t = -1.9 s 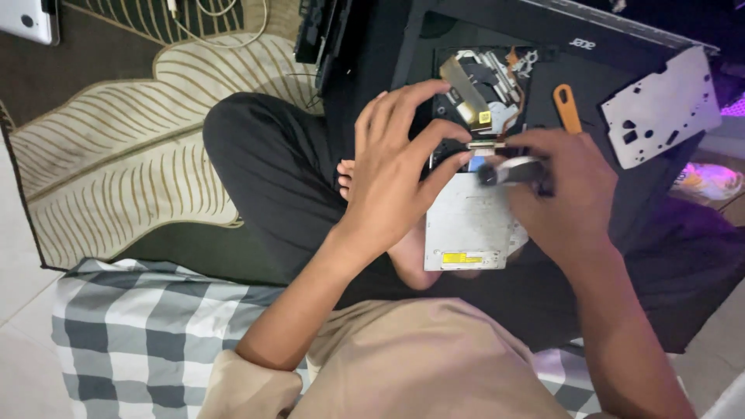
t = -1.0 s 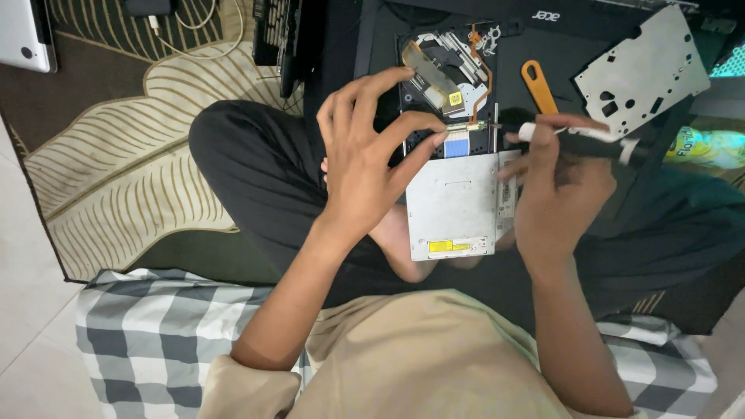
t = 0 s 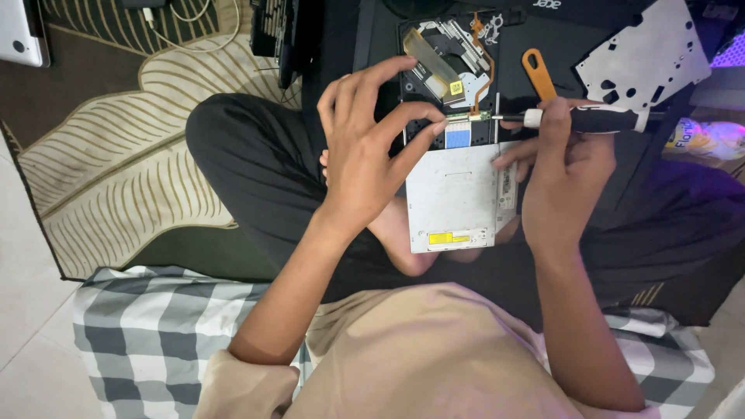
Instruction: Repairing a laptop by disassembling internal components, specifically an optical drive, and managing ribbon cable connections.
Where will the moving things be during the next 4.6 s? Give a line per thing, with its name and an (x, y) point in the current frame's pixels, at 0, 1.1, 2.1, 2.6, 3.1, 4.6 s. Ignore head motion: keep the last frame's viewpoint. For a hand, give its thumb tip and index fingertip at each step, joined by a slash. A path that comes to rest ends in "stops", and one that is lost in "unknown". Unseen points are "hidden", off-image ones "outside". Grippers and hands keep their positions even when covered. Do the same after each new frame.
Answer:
left hand: (440, 119)/(439, 118) (437, 114)/(437, 109) (439, 113)/(441, 108) (440, 107)/(442, 105) (440, 107)/(442, 107) (434, 111)/(435, 93)
right hand: (560, 106)/(542, 113) (561, 109)/(543, 115) (564, 120)/(548, 120) (562, 119)/(551, 118) (565, 120)/(550, 119) (553, 118)/(546, 112)

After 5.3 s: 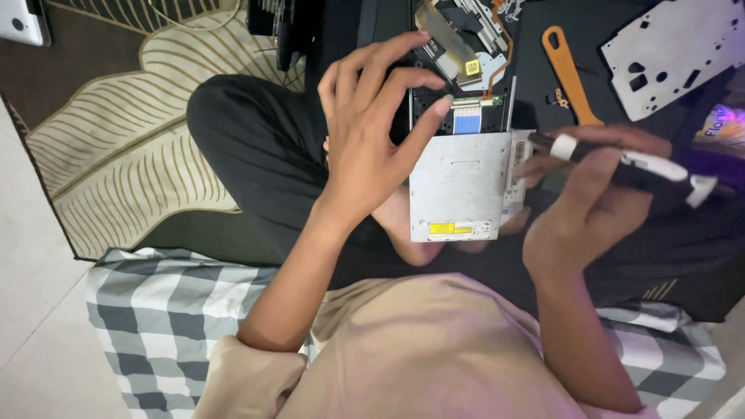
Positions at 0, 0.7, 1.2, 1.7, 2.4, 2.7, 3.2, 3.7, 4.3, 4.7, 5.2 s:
black and white screwdriver: (623, 165) (546, 275) (614, 235) (556, 133) hidden hidden hidden (574, 166) stops
small orange ribbon cable piece: (561, 99) (561, 99) (561, 99) (561, 99) hidden hidden hidden hidden hidden (550, 129) (580, 184)
left hand: (447, 100)/(440, 86) (457, 106)/(452, 85) (450, 113)/(443, 105) (457, 120)/(447, 94) (444, 104)/(442, 84) (441, 103)/(440, 86) (438, 106)/(437, 91) (438, 106)/(438, 94) (551, 142)/(537, 123) (551, 130)/(545, 123) (586, 204)/(589, 192)
right hand: (605, 150)/(593, 140) (516, 263)/(504, 266) (581, 231)/(600, 195) (543, 184)/(569, 112) (532, 108)/(575, 103) (539, 105)/(580, 99) (548, 108)/(584, 104) (571, 95)/(578, 94) (560, 188)/(597, 178) (574, 191)/(604, 187) (621, 209)/(645, 183)

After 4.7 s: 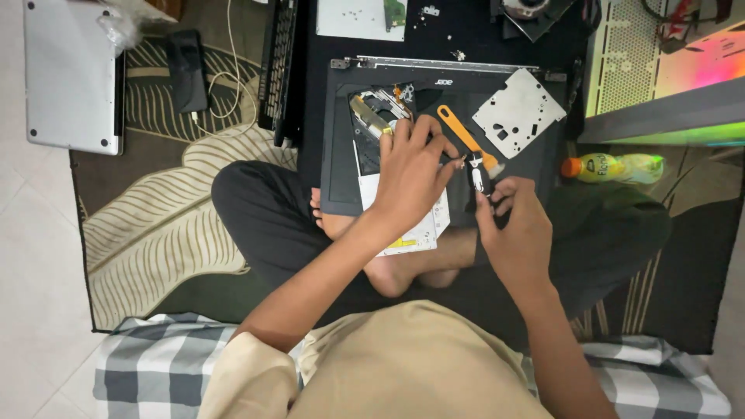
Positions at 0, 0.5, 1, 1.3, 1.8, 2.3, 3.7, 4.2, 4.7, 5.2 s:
small orange ribbon cable piece: (461, 164) (466, 182) (437, 199) (412, 143) (404, 130) (399, 130) (405, 132) stops
left hand: (454, 161)/(449, 156) (456, 183)/(462, 180) (423, 202)/(451, 205) (365, 166)/(363, 162) (385, 128)/(389, 112) (387, 129)/(392, 120) (388, 130)/(391, 124) (391, 130)/(391, 119) (396, 132)/(394, 118) (398, 132)/(394, 118)
right hand: (480, 199)/(498, 193) (489, 191)/(491, 169) (445, 187)/(441, 191) (422, 144)/(421, 144) (413, 128)/(414, 126) (412, 130)/(410, 127) (417, 129)/(419, 135) (418, 131)/(425, 135) (417, 132)/(426, 135) (422, 122)/(424, 121)

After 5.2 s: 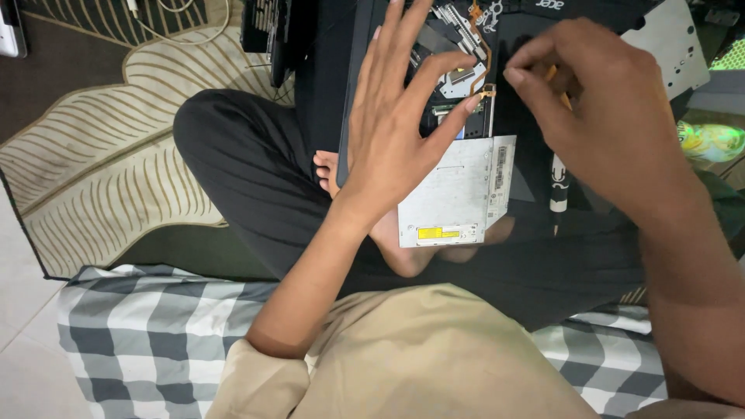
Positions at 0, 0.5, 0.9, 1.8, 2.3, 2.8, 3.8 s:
small orange ribbon cable piece: (488, 92) (478, 101) (471, 108) (480, 97) (493, 91) (489, 91) (481, 97)
left hand: (475, 92)/(472, 67) (468, 90)/(473, 67) (464, 88)/(472, 68) (469, 92)/(474, 69) (469, 88)/(473, 72) (469, 90)/(474, 72) (454, 84)/(469, 65)
right hand: (514, 78)/(517, 77) (491, 99)/(491, 90) (481, 100)/(490, 97) (489, 88)/(499, 71) (515, 77)/(521, 69) (501, 90)/(505, 90) (506, 87)/(513, 95)

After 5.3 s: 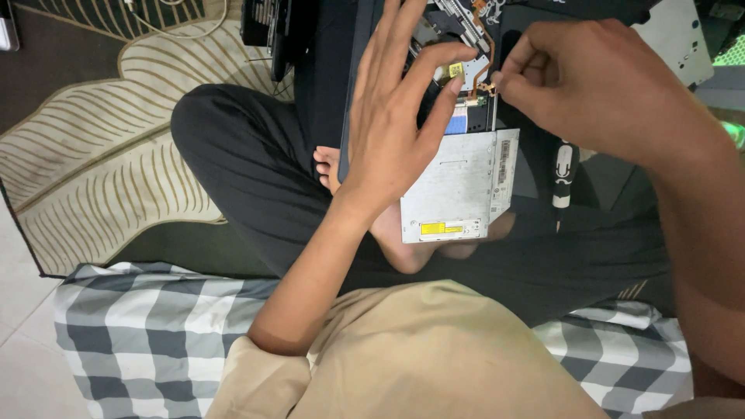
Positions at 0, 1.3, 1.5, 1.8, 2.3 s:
small orange ribbon cable piece: (487, 87) (487, 100) (494, 98) (522, 93) hidden
left hand: (457, 75)/(471, 55) (454, 73)/(470, 53) (454, 73)/(471, 54) (460, 76)/(473, 53) (416, 48)/(418, 41)
right hand: (502, 83)/(509, 81) (509, 92)/(518, 101) (510, 93)/(517, 93) (544, 89)/(549, 93) (551, 172)/(551, 178)

